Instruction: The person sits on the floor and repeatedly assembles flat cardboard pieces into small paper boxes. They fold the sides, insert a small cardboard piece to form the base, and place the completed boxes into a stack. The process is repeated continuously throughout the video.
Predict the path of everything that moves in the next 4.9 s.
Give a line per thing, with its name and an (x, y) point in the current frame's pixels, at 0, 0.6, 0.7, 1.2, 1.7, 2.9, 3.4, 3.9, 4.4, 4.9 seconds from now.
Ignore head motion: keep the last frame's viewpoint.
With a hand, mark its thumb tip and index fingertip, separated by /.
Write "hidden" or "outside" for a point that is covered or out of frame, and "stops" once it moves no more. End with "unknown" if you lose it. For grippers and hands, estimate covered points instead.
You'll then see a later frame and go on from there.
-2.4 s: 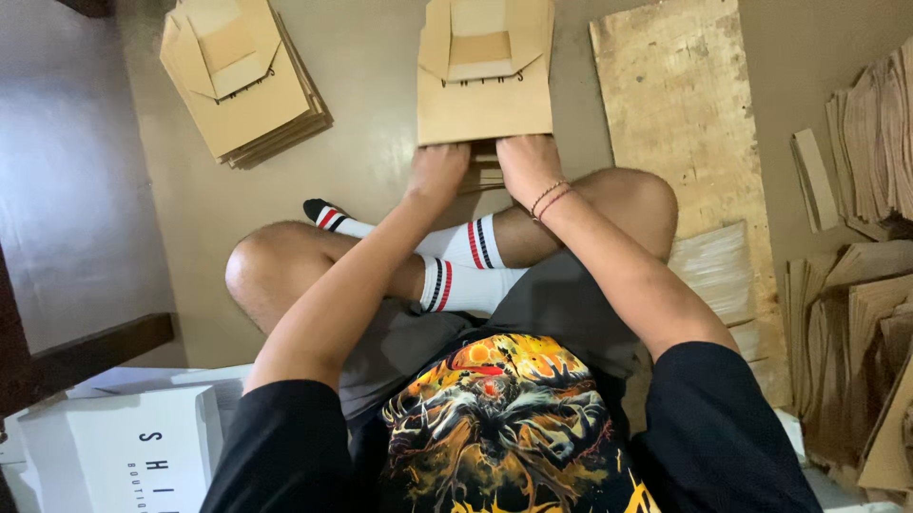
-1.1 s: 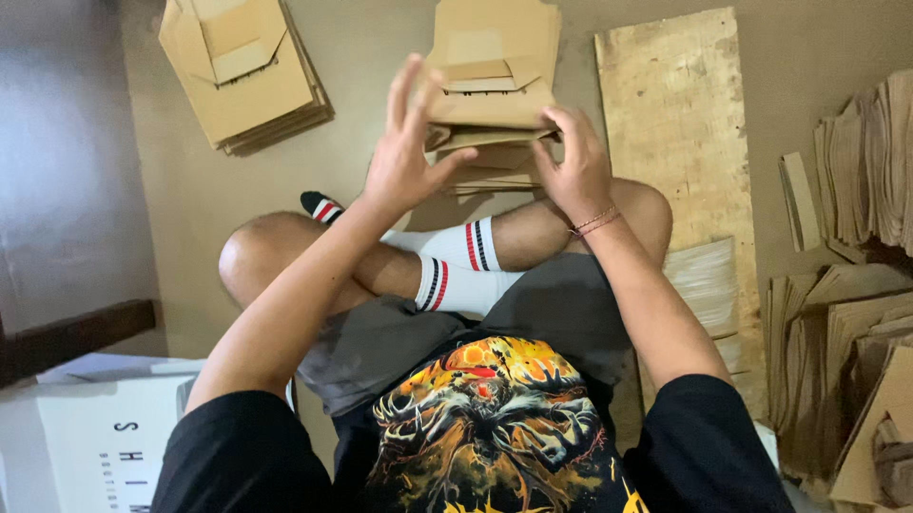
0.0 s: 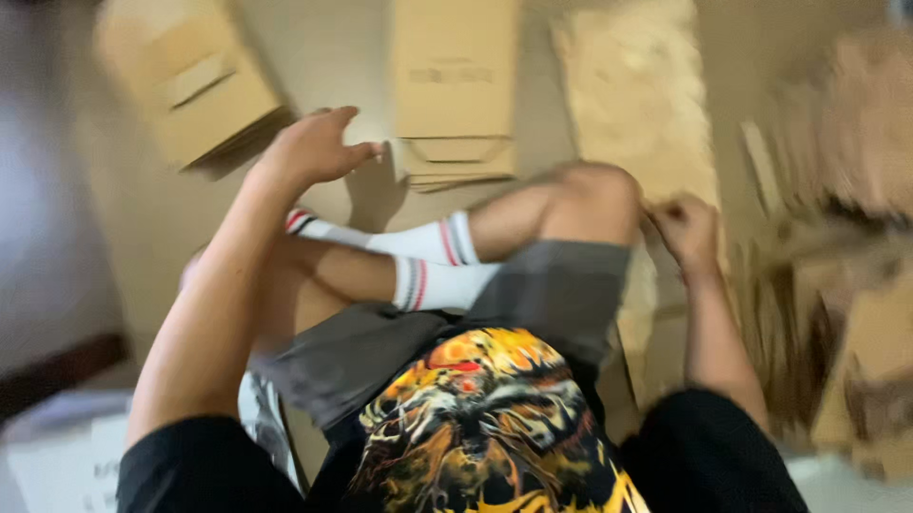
brown paper bag: (454, 68) (474, 64) (472, 68) (477, 71) (451, 63) (466, 58) (464, 67) (463, 65) (464, 62) (449, 34)
glued cardboard strip: hidden hidden (682, 219) (697, 138) (536, 115) hidden hidden hidden hidden hidden
left hand: (376, 146)/(351, 117) (460, 175)/(455, 137) (456, 172)/(453, 135) (461, 156)/(454, 127) (431, 143)/(436, 126) (442, 141)/(447, 134) (437, 173)/(443, 159) (448, 165)/(439, 150) (418, 107)/(393, 113) (459, 111)/(452, 80)
right hand: (650, 210)/(657, 215) (630, 252)/(630, 238) (628, 252)/(629, 246) (709, 168)/(705, 167) (575, 149)/(568, 122) (501, 156)/(507, 162) (488, 142)/(494, 144) (462, 167)/(496, 146) (514, 101)/(522, 107) (508, 126)/(508, 131)

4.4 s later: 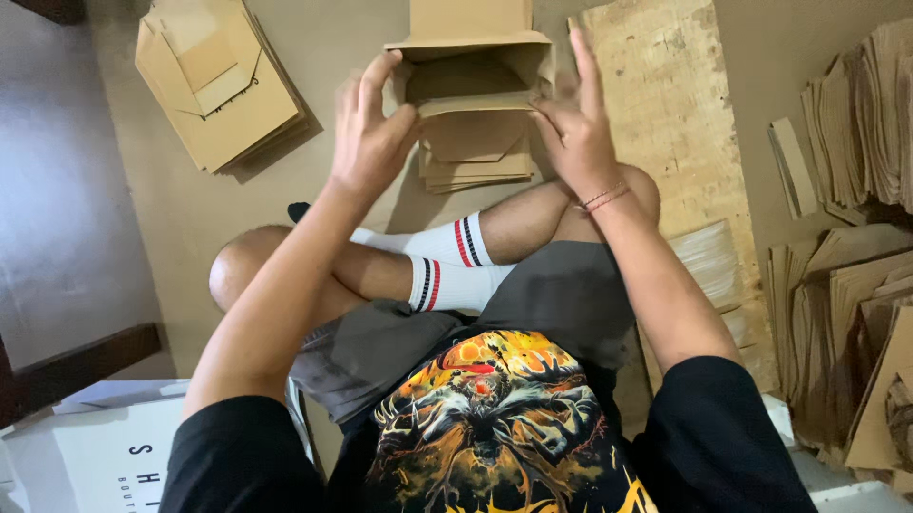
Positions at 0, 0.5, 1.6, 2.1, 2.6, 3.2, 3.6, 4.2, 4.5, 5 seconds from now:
brown paper bag: (471, 68) (445, 42) (454, 65) (470, 53) (472, 69) (470, 72) (465, 61) (462, 72) (419, 95) (226, 87)
glued cardboard strip: hidden hidden (702, 190) (554, 141) (473, 156) (471, 156) hidden hidden hidden hidden
left hand: (427, 113)/(401, 120) (466, 117)/(459, 87) (451, 153)/(453, 148) (454, 125)/(469, 100) (435, 138)/(434, 144) (445, 176)/(444, 157) (450, 167)/(439, 153) (409, 128)/(418, 103) (381, 140)/(355, 108) (224, 137)/(145, 122)
right hand: (521, 106)/(530, 111) (518, 131)/(518, 135) (657, 228)/(653, 236) (592, 161)/(583, 129) (498, 149)/(507, 150) (494, 142)/(499, 147) (476, 149)/(475, 137) (518, 118)/(514, 74) (469, 153)/(462, 145) (510, 112)/(501, 133)

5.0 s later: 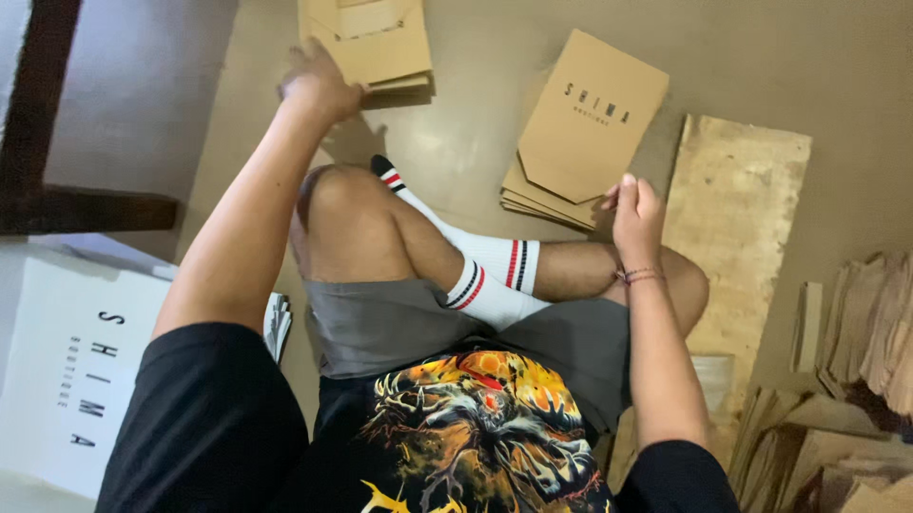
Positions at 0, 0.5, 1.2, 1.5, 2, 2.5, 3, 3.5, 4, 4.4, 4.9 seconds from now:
brown paper bag: (593, 114) (594, 119) (585, 114) (574, 97) (625, 117) (577, 141) (564, 149) (587, 168) (589, 172) (579, 147) (584, 143)
stack of flat paper bags: (588, 125) (590, 129) (585, 127) (569, 108) (618, 127) (568, 150) (554, 158) (558, 208) stops
glued cardboard strip: hidden hidden hidden hidden hidden hidden hidden hidden (696, 328) (729, 249) (584, 220)
left hand: (360, 75)/(298, 26) (539, 136)/(545, 120) (520, 139)/(526, 127) (536, 102)/(528, 104) (582, 124)/(647, 84) (529, 175)/(518, 156) (520, 192)/(507, 165) (548, 205)/(548, 154) (538, 228)/(552, 183) (512, 194)/(517, 188) (543, 197)/(564, 183)
right hand: (631, 179)/(610, 192) (617, 189)/(613, 194) (614, 140)/(598, 146) (587, 149)/(592, 129) (610, 170)/(623, 158) (594, 174)/(606, 169) (615, 186)/(633, 177) (679, 370)/(658, 354) (666, 363)/(666, 366) (740, 289)/(762, 273) (585, 247)/(594, 225)

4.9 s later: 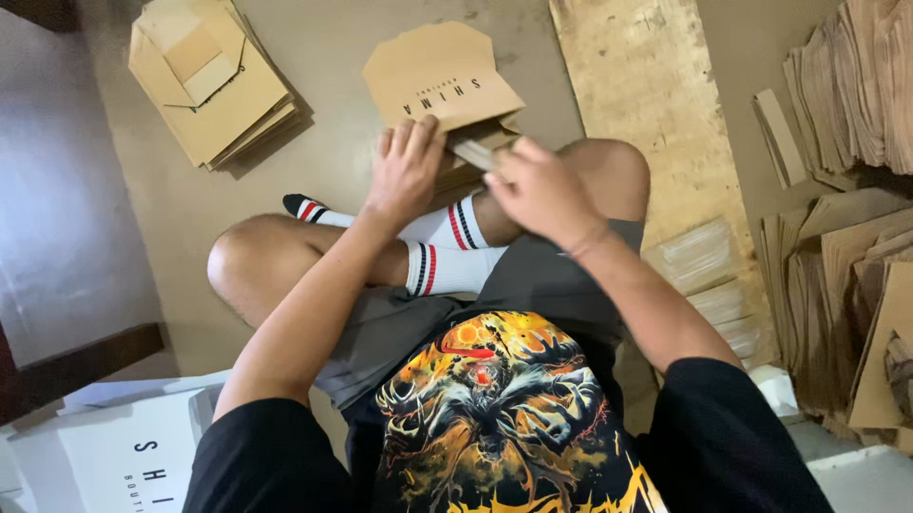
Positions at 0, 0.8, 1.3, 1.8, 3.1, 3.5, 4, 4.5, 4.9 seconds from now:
glued cardboard strip: hidden hidden hidden hidden hidden (699, 212) (546, 105) hidden hidden
left hand: (431, 153)/(441, 130) (426, 164)/(430, 163) (437, 173)/(426, 166) (441, 151)/(429, 125) (419, 189)/(430, 155) (435, 182)/(430, 154) (441, 137)/(438, 127) (437, 161)/(453, 141) (435, 158)/(432, 153)
right hand: (490, 178)/(488, 154) (481, 157)/(484, 157) (450, 154)/(479, 152) (449, 154)/(452, 146) (655, 247)/(646, 243) (656, 256)/(658, 262) (610, 142)/(603, 103) (468, 175)/(465, 174) (472, 154)/(474, 158)

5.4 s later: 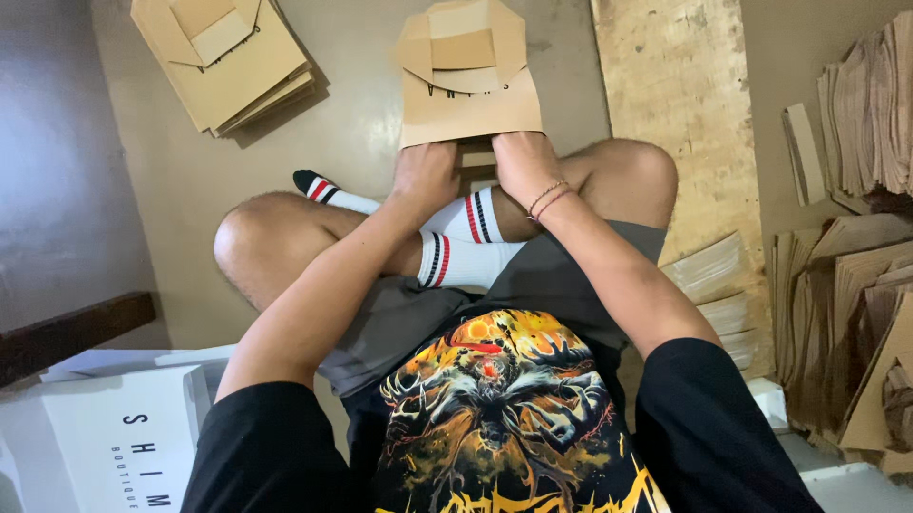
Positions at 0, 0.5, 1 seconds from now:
left hand: (455, 173)/(447, 162) (454, 161)/(447, 142) (431, 134)/(437, 81)
right hand: (496, 141)/(502, 148) (482, 161)/(469, 153) (526, 122)/(531, 74)

